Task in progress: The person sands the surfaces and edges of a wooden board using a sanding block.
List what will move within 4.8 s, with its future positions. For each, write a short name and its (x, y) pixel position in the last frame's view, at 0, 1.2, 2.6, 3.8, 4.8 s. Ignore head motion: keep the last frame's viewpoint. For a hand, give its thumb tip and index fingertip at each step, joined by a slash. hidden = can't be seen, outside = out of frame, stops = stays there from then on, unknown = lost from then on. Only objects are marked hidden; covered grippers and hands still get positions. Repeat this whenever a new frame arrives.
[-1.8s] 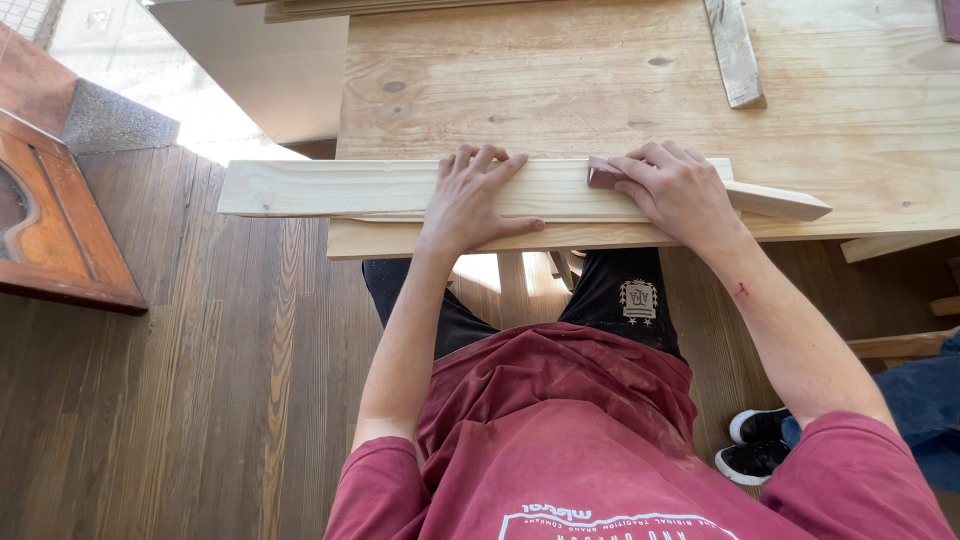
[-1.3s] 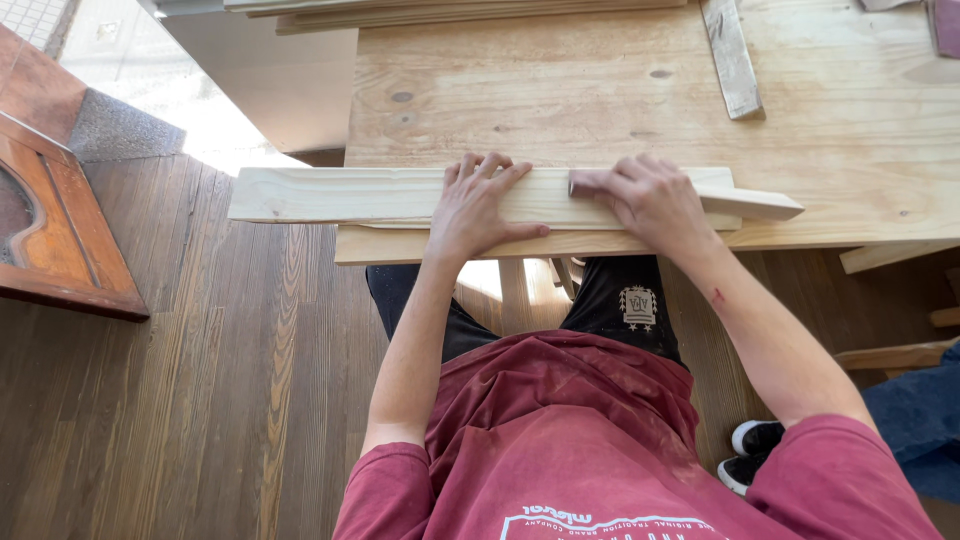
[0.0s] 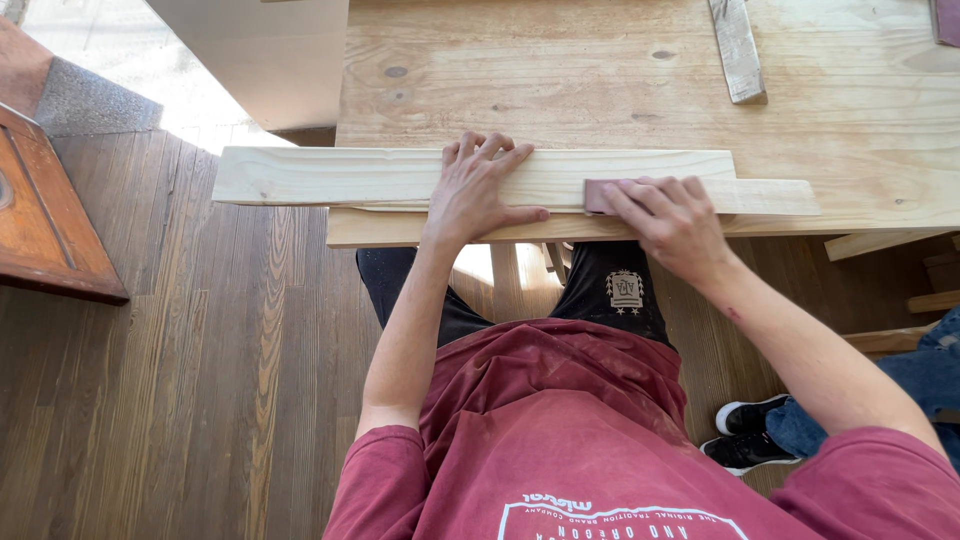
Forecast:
long pale wooden board: (474, 179) (474, 182) (482, 180) (545, 181) (589, 177)
wooden sanding block wrapped with maroon sandpaper: (699, 197) (733, 194) (622, 182) (625, 183) (657, 197)
left hand: (550, 218)/(533, 150) (524, 222)/(497, 150) (505, 216)/(476, 152) (529, 221)/(504, 154) (564, 216)/(542, 146)
right hand: (628, 208)/(608, 190) (646, 189)/(647, 175) (532, 180)/(523, 159) (538, 163)/(535, 145) (567, 185)/(567, 170)

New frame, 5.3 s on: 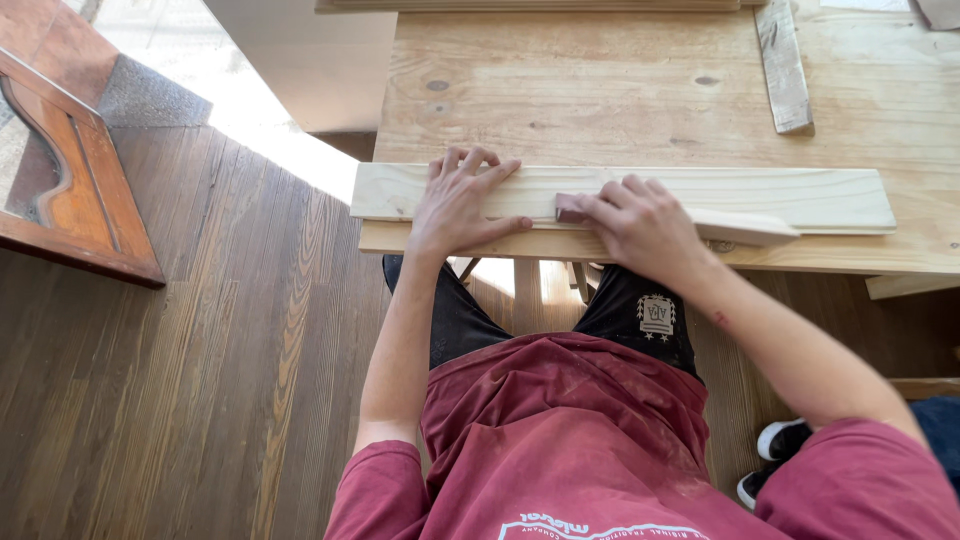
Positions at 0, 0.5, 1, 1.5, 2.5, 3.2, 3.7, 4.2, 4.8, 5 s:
long pale wooden board: (621, 198) (615, 194) (614, 195) (672, 207) (681, 207) (685, 206) (683, 206) (689, 207) (686, 215) (689, 214)
wooden sanding block wrapped with maroon sandpaper: (675, 220) (676, 207) (711, 218) (730, 215) (647, 224) (642, 199) (623, 214) (607, 208) (525, 211) (451, 196)
left hand: (533, 228)/(519, 166) (533, 224)/(518, 162) (541, 235)/(513, 167) (512, 203)/(497, 161) (524, 228)/(499, 163) (525, 227)/(501, 164) (522, 228)/(501, 164) (514, 217)/(480, 119) (521, 175)/(493, 165) (475, 163)/(481, 136)
right hand: (587, 220)/(581, 209) (582, 203)/(584, 187) (622, 202)/(618, 184) (640, 187)/(640, 174) (562, 220)/(553, 203) (554, 181)/(548, 166) (535, 209)/(534, 198) (535, 227)/(529, 191) (564, 214)/(578, 159) (561, 221)/(578, 158)

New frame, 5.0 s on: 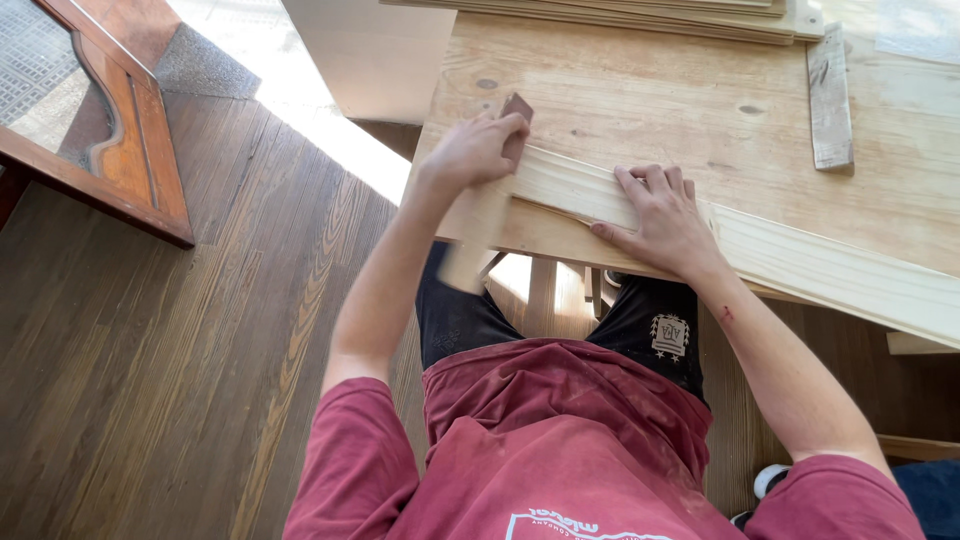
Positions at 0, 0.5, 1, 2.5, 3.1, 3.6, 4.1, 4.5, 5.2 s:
long pale wooden board: (720, 240) (718, 239) (715, 238) (712, 239) (713, 237) (723, 241) (749, 228) (756, 218) (766, 223)
wooden sanding block wrapped with maroon sandpaper: (487, 193) (450, 169) (424, 190) (420, 169) (413, 186) (404, 217) (430, 216) (436, 188) (446, 247)
left hand: (515, 164)/(524, 139) (497, 171)/(530, 124) (517, 173)/(516, 136) (503, 143)/(494, 131) (507, 164)/(476, 137) (497, 175)/(462, 156) (524, 173)/(480, 155) (504, 126)/(457, 120) (484, 143)/(458, 154)
right hand: (592, 231)/(616, 172) (588, 233)/(613, 172) (584, 235)/(610, 174) (584, 232)/(612, 173) (584, 235)/(608, 172) (597, 246)/(617, 184) (550, 241)/(572, 171) (574, 228)/(578, 146) (584, 246)/(586, 155)

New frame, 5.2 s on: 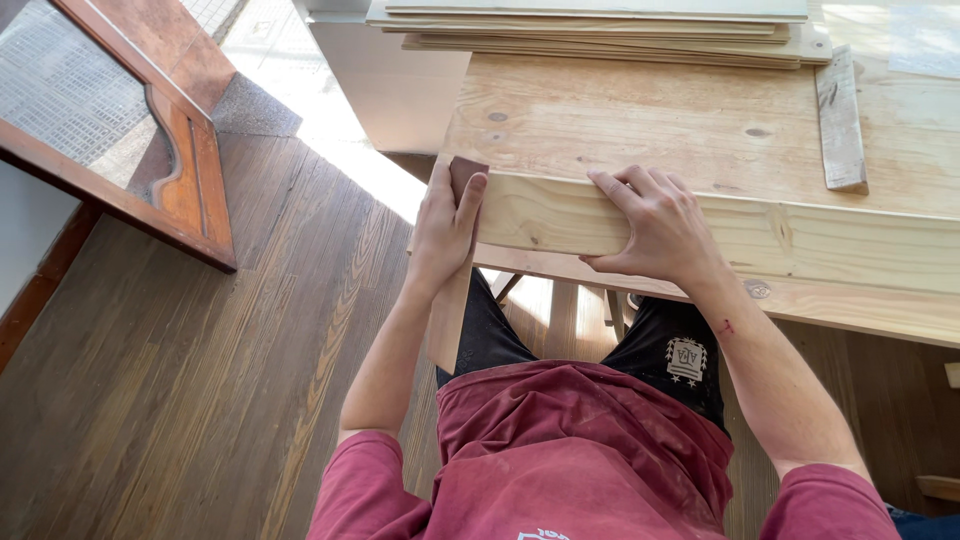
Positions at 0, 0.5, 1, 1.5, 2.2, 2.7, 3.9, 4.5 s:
long pale wooden board: (773, 237) (772, 249) (759, 248) (765, 255) (802, 268) (811, 276) (821, 263) (804, 249)
wooden sanding block wrapped with maroon sandpaper: (456, 264) (450, 261) (463, 282) (449, 264) (450, 247) (461, 266) (482, 284) (486, 292)
left hand: (489, 166)/(467, 178) (453, 162)/(464, 172) (460, 175)/(483, 185) (507, 197)/(466, 193) (507, 184)/(464, 181) (507, 196)/(472, 197) (494, 180)/(503, 206) (488, 186)/(505, 201)
right hand: (592, 263)/(591, 176) (580, 277)/(579, 188) (593, 274)/(586, 186) (597, 267)/(595, 184) (592, 278)/(596, 195) (606, 285)/(610, 199) (622, 275)/(635, 175) (624, 271)/(623, 182)

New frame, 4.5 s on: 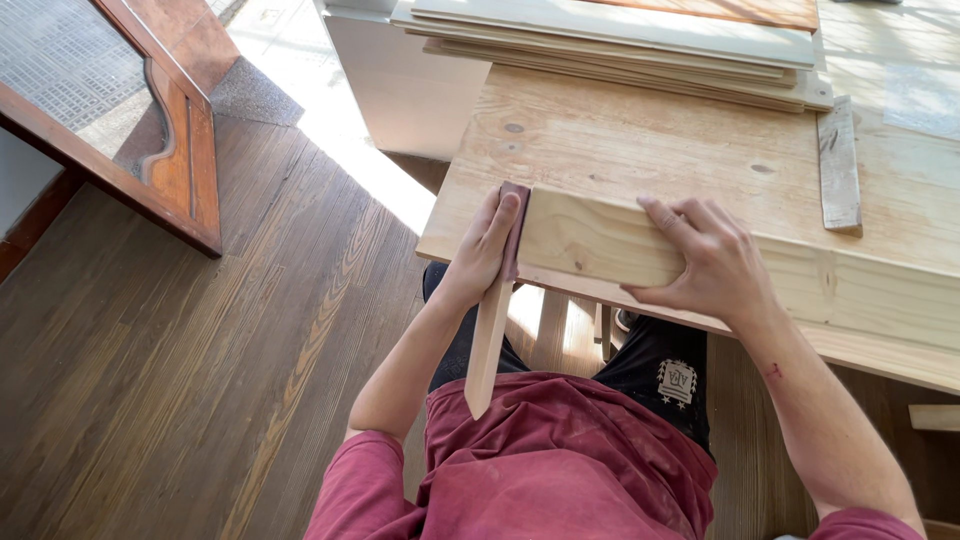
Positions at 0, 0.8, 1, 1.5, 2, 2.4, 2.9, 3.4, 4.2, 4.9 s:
long pale wooden board: (814, 282) (802, 288) (808, 286) (772, 288) (770, 293) (767, 280) (750, 297) (741, 290) (731, 279) (727, 280)
wooden sanding block wrapped with maroon sandpaper: (497, 299) (467, 278) (456, 246) (445, 249) (448, 251) (458, 247) (454, 235) (464, 256) (482, 235) (461, 229)
left hand: (509, 193)/(523, 209) (561, 270)/(528, 242) (547, 226)/(508, 200) (535, 233)/(512, 208) (541, 232)/(519, 208) (554, 237)/(535, 210) (550, 229)/(532, 199) (558, 250)/(542, 218) (588, 231)/(569, 215) (563, 214)/(545, 200)
right hand: (634, 289)/(643, 201) (622, 293)/(629, 216) (622, 289)/(628, 212) (598, 296)/(608, 223) (591, 288)/(606, 223) (588, 289)/(599, 225) (641, 300)/(661, 237) (645, 303)/(657, 236) (603, 283)/(635, 229) (609, 272)/(630, 229)

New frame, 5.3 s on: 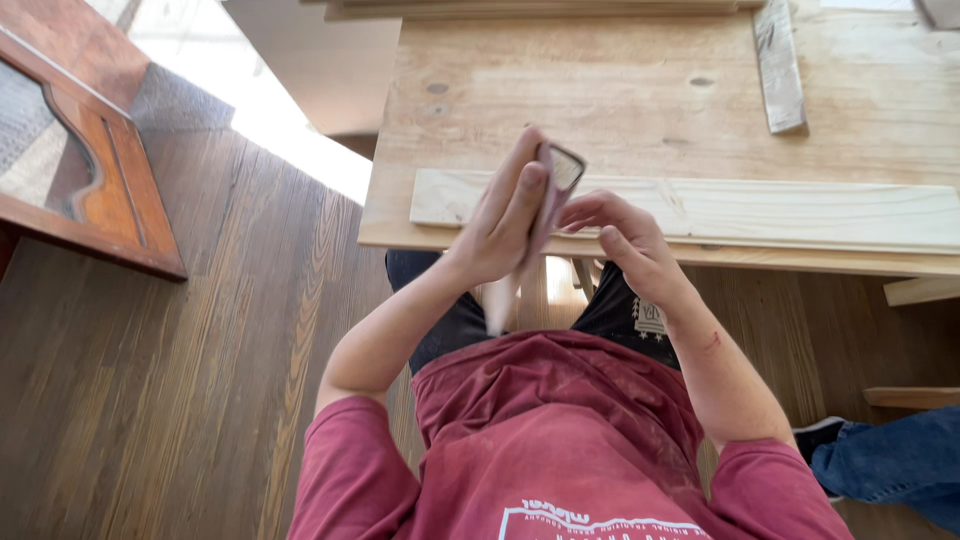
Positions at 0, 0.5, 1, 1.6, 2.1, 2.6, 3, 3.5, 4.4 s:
wooden sanding block wrapped with maroon sandpaper: (530, 240) (621, 287) (633, 99) (624, 111) (622, 116) (620, 121) (621, 119) (621, 129) (621, 135)
left hand: (540, 164)/(552, 185) (582, 184)/(622, 189) (600, 47)/outside (661, 71)/(658, 7) (659, 64)/(643, 15) (657, 76)/(642, 30) (661, 85)/(638, 40) (649, 79)/(646, 27) (644, 89)/(652, 50)
right hand: (605, 229)/(561, 210) (632, 229)/(590, 263) (685, 56)/(656, 80) (672, 89)/(642, 94) (658, 98)/(640, 113) (653, 110)/(642, 97) (654, 115)/(638, 107) (646, 112)/(629, 126) (630, 109)/(620, 132)

